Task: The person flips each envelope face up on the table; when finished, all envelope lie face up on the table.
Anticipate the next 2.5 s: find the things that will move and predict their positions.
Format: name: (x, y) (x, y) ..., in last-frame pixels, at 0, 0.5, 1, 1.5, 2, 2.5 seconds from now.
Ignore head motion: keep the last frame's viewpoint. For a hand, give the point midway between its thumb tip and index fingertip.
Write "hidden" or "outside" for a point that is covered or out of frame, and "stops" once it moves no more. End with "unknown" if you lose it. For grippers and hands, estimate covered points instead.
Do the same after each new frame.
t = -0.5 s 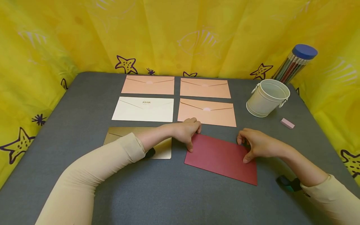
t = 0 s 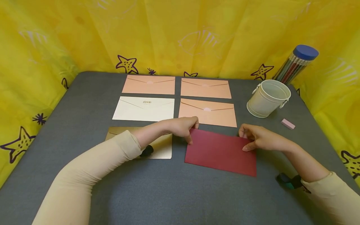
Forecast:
dark red envelope: (221, 153) (220, 138) (214, 118) (215, 111) (214, 118) (212, 129)
left hand: (192, 138) (187, 126) (179, 112) (181, 108) (179, 111) (177, 116)
right hand: (241, 145) (243, 134) (245, 126) (246, 123) (244, 121) (242, 125)

